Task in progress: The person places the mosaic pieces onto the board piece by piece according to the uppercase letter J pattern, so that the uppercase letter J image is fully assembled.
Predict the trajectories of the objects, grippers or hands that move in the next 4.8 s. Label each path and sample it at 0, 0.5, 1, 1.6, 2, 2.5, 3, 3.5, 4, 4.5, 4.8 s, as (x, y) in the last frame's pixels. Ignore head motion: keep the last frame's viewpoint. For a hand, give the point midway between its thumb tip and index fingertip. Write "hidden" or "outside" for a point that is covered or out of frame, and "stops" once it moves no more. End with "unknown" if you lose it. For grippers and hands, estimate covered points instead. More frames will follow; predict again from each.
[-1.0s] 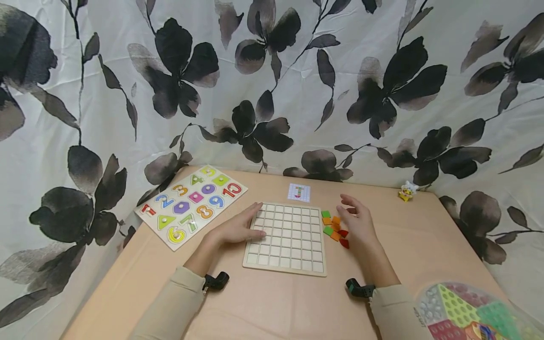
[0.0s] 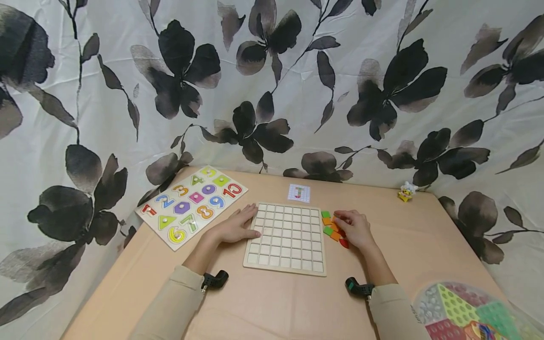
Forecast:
orange square mosaic tile: (335, 220) (335, 219) (336, 218) (333, 207) (315, 204) (296, 205) (286, 207) (283, 212) (280, 213) stops
right hand: (334, 216) (334, 218) (335, 217) (334, 206) (315, 204) (296, 206) (285, 209) (281, 213) (279, 215) stops

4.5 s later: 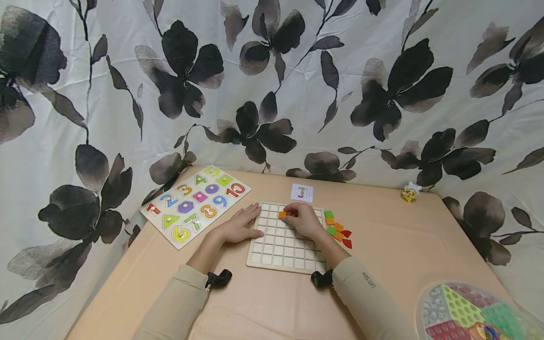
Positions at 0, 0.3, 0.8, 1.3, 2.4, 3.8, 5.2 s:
right hand: (281, 216) (280, 216) (280, 217) (280, 217) (290, 206) (327, 206) (328, 213)

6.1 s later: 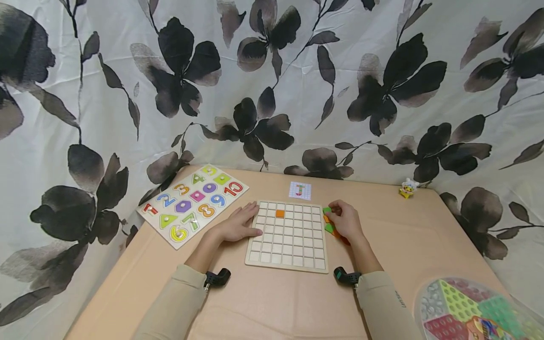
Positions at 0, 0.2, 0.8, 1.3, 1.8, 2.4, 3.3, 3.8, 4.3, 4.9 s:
green square mosaic tile: (326, 211) (326, 210) (325, 210) (324, 203) (320, 199) (312, 199) (299, 201) (295, 206) (292, 210) (291, 213)
right hand: (327, 210) (327, 211) (325, 209) (324, 202) (320, 199) (311, 199) (298, 201) (294, 206) (292, 211) (291, 213)

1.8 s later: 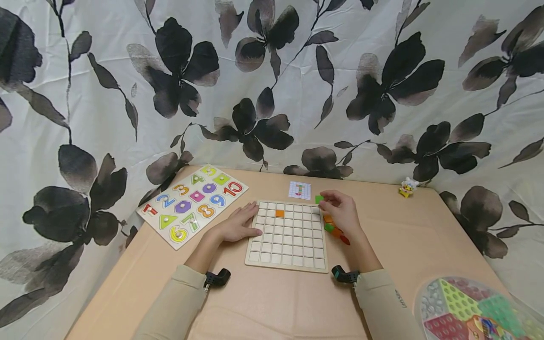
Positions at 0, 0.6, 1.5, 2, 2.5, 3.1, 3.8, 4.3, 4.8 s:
green square mosaic tile: (319, 199) (311, 199) (298, 201) (294, 206) (291, 210) (290, 213) stops
right hand: (319, 199) (310, 199) (297, 201) (293, 206) (291, 210) (290, 213) stops

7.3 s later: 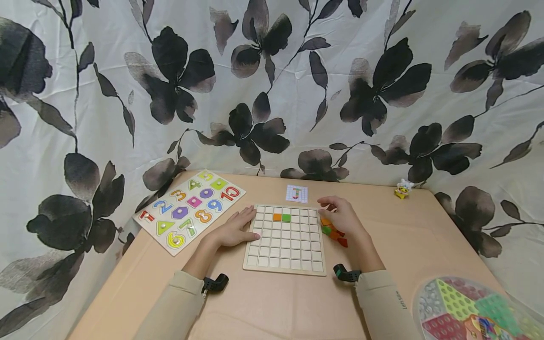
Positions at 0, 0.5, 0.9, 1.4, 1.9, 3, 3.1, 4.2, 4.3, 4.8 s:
orange square mosaic tile: (325, 222) (325, 222) (325, 222) (325, 221) (324, 221) (325, 218) (325, 218) (322, 211) (322, 211) (318, 207)
right hand: (318, 206) (322, 213) (323, 218) (324, 219) (323, 220) (323, 220) (322, 219) (321, 210) (321, 209) (316, 207)

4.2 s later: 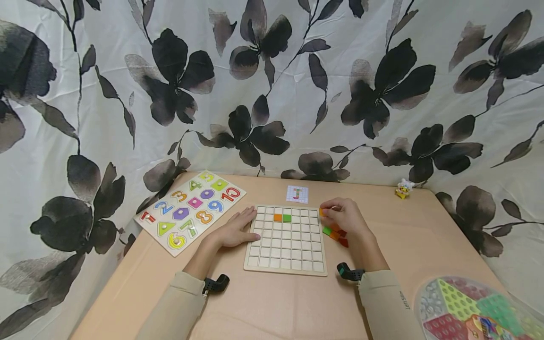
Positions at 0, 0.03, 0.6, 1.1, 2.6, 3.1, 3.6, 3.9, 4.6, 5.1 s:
orange square mosaic tile: (322, 212) (322, 212) (318, 208) (308, 209) (296, 217) stops
right hand: (321, 210) (321, 210) (317, 208) (307, 211) (294, 218) stops

